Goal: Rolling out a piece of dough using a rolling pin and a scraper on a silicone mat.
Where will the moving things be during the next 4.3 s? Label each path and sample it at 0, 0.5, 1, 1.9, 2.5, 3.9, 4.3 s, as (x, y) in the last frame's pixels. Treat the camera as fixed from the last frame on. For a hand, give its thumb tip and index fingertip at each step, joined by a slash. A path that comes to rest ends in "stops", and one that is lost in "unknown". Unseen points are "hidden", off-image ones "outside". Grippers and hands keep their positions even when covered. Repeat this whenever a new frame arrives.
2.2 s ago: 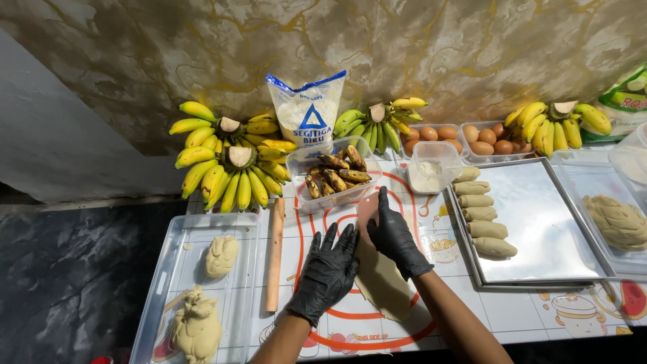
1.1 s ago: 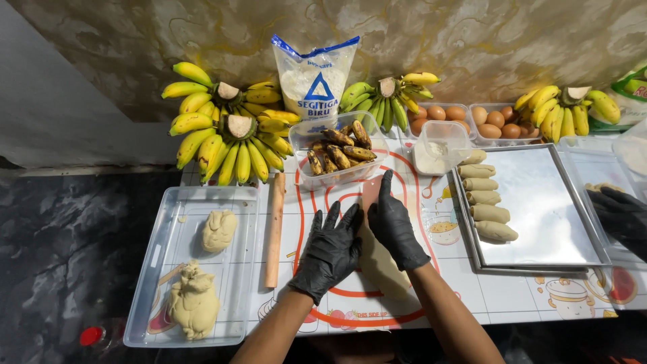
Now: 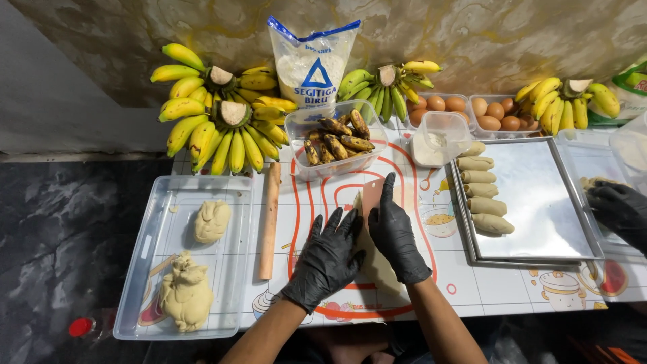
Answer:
pink dough scraper: (374, 200) (379, 225) (380, 220) (368, 181) (404, 197) (371, 185) (377, 189)
left hand: (362, 257)/(359, 222) (363, 257)/(360, 221) (360, 258)/(358, 222) (365, 241)/(360, 203) (355, 219)/(352, 193) (356, 216)/(359, 196) (355, 218)/(357, 199)
right hand: (375, 213)/(393, 178) (379, 243)/(398, 206) (382, 237)/(401, 199) (369, 194)/(380, 159) (403, 210)/(425, 177) (375, 195)/(388, 162) (380, 199)/(397, 168)

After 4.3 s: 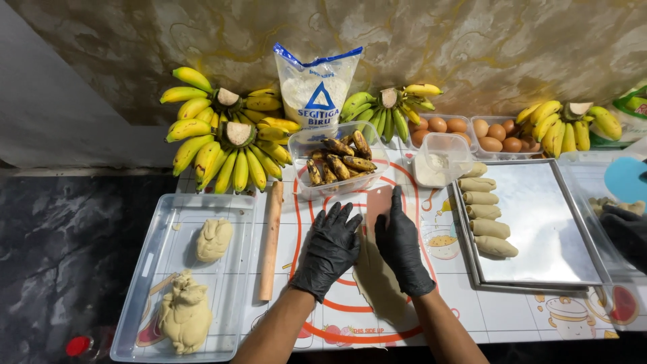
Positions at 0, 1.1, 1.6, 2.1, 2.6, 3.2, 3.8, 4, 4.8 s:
pink dough scraper: (380, 208) (384, 251) (382, 256) (383, 267) (388, 274) (387, 278) (384, 278) (382, 277) (384, 288)
small folded dough scrap: hidden (360, 261) (361, 266) (362, 270) stops
left hand: (357, 237)/(360, 218) (349, 243)/(355, 234) (366, 272)/(370, 239) (369, 273)/(365, 236) (373, 293)/(373, 248) stops
right hand: (383, 218)/(400, 189) (389, 266)/(407, 230) (382, 277)/(401, 240) (384, 285)/(399, 254) (390, 296)/(410, 262) (387, 302)/(405, 267) (387, 300)/(400, 269) (385, 300)/(399, 263) (386, 314)/(403, 278)

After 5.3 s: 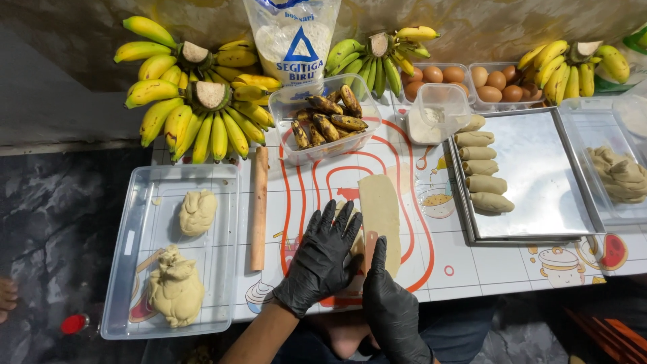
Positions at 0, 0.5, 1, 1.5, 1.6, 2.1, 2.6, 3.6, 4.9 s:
pink dough scraper: (371, 253) (377, 249) (423, 220) (414, 173) (417, 171) (418, 176) (433, 183) (439, 179) (432, 181)
flat rolled dough sheet: (381, 229) (381, 229) (381, 229) (381, 229) (381, 229) (381, 229) (383, 233) (413, 250) (370, 234)
small folded dough scrap: (355, 241) (355, 241) (355, 242) (306, 236) (243, 212) (155, 199) stops
left hand: (362, 256)/(359, 213) (360, 254)/(360, 215) (362, 247)/(351, 230) (304, 252)/(309, 233) (240, 229)/(238, 210) (314, 247)/(297, 207) (385, 192)/(373, 173) (420, 237)/(422, 233) (380, 209)/(369, 172)
right hand: (376, 281)/(383, 246) (376, 272)/(393, 242) (427, 234)/(455, 206) (423, 190)/(445, 160) (425, 190)/(446, 160) (429, 191)/(443, 168) (441, 192)/(449, 175) (447, 190)/(460, 170) (439, 191)/(458, 168)

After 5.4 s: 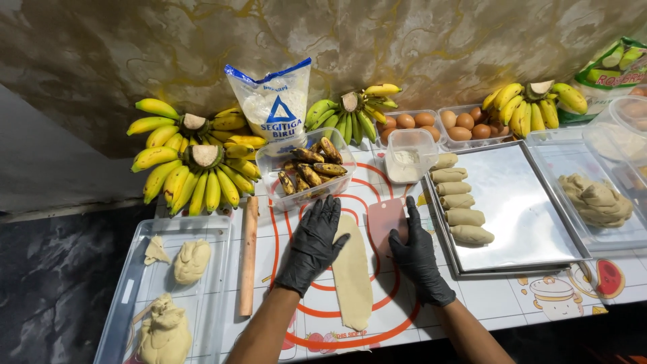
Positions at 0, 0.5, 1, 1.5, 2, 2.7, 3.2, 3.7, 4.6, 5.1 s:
pink dough scraper: (387, 223) (368, 211) (364, 207) (359, 206) (355, 215) (362, 228) (363, 224) (366, 234) (371, 242) (371, 262)
left hand: (349, 234)/(340, 200) (353, 249)/(351, 217) (350, 246)/(349, 215) (349, 246)/(349, 215) (349, 244)/(347, 215) (348, 244)/(347, 216) (355, 261)/(352, 227) (354, 260)/(350, 228) (355, 269)/(349, 236) (355, 267)/(346, 233)
right hand: (390, 232)/(408, 203) (372, 222)/(378, 185) (370, 220)/(372, 182) (365, 215)/(365, 179) (360, 229)/(360, 189) (363, 251)/(368, 208) (366, 240)/(370, 201) (367, 251)/(371, 216) (371, 258)/(376, 221) (372, 285)/(379, 244)

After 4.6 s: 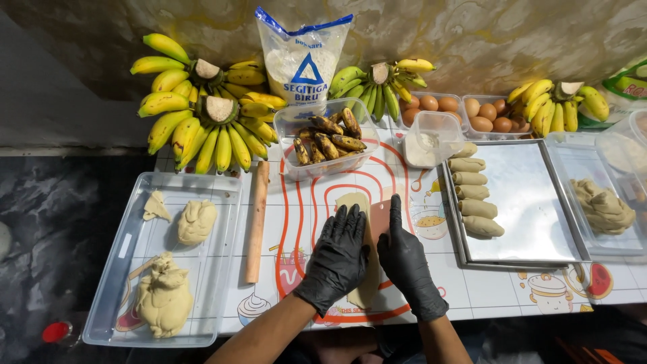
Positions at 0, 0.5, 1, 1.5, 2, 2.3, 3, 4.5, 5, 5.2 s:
pink dough scraper: (381, 222) (381, 242) (386, 240) (387, 253) (401, 283) (409, 225) (410, 190) (382, 189) stops
left hand: (367, 249)/(364, 214) (369, 247)/(363, 212) (373, 256)/(371, 219) (375, 268)/(365, 226) (376, 264)/(368, 225) (358, 238)/(353, 205) (358, 202)/(366, 184) (361, 218)/(362, 189) stops
right hand: (382, 239)/(393, 203) (382, 265)/(396, 226) (388, 260)/(406, 219) (388, 274)/(406, 233) (399, 304)/(424, 271) (411, 239)/(434, 205) (365, 211)/(371, 197) (388, 198)/(401, 166) (382, 197)/(398, 165) (381, 195)/(398, 165)

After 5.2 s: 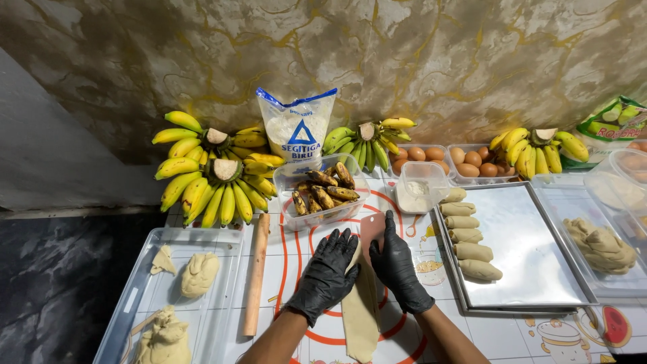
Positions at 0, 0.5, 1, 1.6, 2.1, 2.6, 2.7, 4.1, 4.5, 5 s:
pink dough scraper: (373, 236) (372, 233) (364, 230) (364, 233) (398, 234) (417, 243) (422, 248) stops
thin dough trimming: hidden hidden (381, 284) (381, 284) (381, 284) (381, 284) (381, 284) (362, 251) (235, 220) (235, 235)
left hand: (356, 265)/(355, 237) (356, 266)/(356, 237) (357, 265)/(354, 236) (356, 266)/(355, 236) (356, 265)/(350, 235) (351, 259)/(347, 233) (349, 256)/(346, 232) (362, 255)/(362, 245) (237, 222)/(221, 218) (332, 236)/(333, 224)
right hand: (377, 243)/(391, 214) (374, 242)/(390, 212) (372, 239)/(381, 209) (371, 244)/(380, 211) (410, 241)/(422, 209) (426, 243)/(422, 220) (409, 243)/(408, 224) (369, 252)/(365, 246) (379, 244)/(374, 234) (354, 256)/(350, 237)

